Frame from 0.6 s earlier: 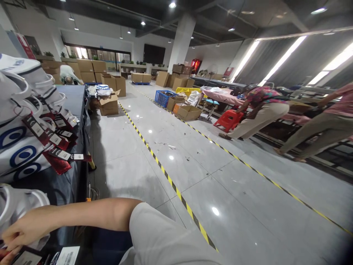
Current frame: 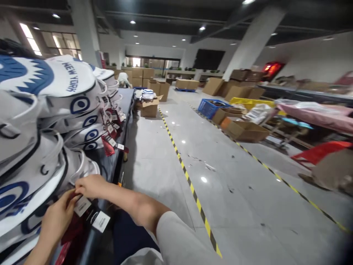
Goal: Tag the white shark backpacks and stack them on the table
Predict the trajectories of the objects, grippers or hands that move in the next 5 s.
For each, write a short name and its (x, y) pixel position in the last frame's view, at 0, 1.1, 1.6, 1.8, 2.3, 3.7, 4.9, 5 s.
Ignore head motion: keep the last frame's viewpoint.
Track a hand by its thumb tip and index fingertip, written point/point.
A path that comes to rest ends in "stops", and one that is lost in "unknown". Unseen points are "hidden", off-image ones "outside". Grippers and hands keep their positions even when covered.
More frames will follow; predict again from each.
red hang tag with white barcode label: (82, 208) (84, 207) (82, 207) (80, 212) (80, 212) (90, 208) stops
red hang tag with white barcode label: hidden hidden hidden hidden hidden hidden outside (28, 258)

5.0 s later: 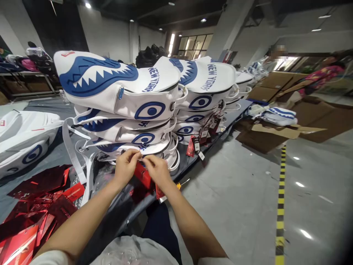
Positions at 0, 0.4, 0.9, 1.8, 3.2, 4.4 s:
red hang tag with white barcode label: (143, 175) (157, 163) (162, 160) (163, 157) (160, 166) (161, 161)
left hand: (140, 154)/(142, 155) (152, 144)/(155, 143) (167, 149)/(166, 141) (163, 143)/(164, 144) (164, 144)/(162, 147) (163, 145)/(162, 147)
right hand: (147, 157)/(145, 158) (166, 138)/(163, 137) (179, 131)/(177, 134) (168, 140)/(168, 140) (168, 144)/(167, 145) (167, 144)/(168, 142)

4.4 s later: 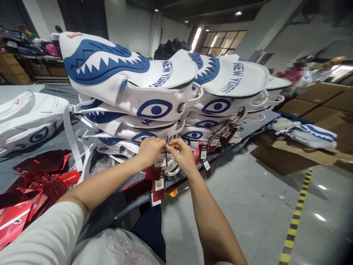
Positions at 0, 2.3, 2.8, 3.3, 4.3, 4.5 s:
red hang tag with white barcode label: (157, 164) (155, 171) (157, 180) hidden (154, 180) (154, 180)
red hang tag with white barcode label: hidden hidden hidden hidden (48, 173) (73, 164)
left hand: (162, 147)/(162, 149) (161, 147)/(166, 147) (163, 148)/(167, 148) (46, 168)/(32, 165) (26, 173)/(29, 175) (24, 171)/outside

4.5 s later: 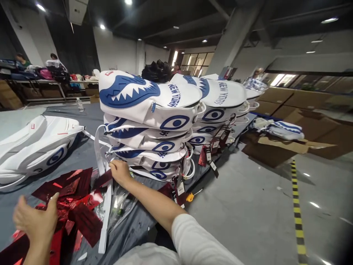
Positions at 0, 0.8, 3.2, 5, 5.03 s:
red hang tag with white barcode label: (103, 180) hidden hidden (210, 137) (210, 137)
left hand: (61, 191)/(32, 187) (171, 150)/(173, 147) (205, 123)/(206, 127) (204, 130)/(198, 132) (204, 130)/(197, 132)
right hand: (108, 164)/(107, 167) (176, 154)/(170, 156) (209, 114)/(203, 122) (206, 127)/(204, 128) (206, 127)/(205, 128)

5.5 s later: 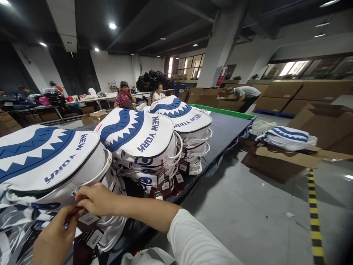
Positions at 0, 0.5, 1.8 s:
red hang tag with white barcode label: (87, 219) (83, 217) (78, 238)
left hand: (75, 214)/(75, 212) (73, 214)/(76, 210) (76, 211)/(83, 209)

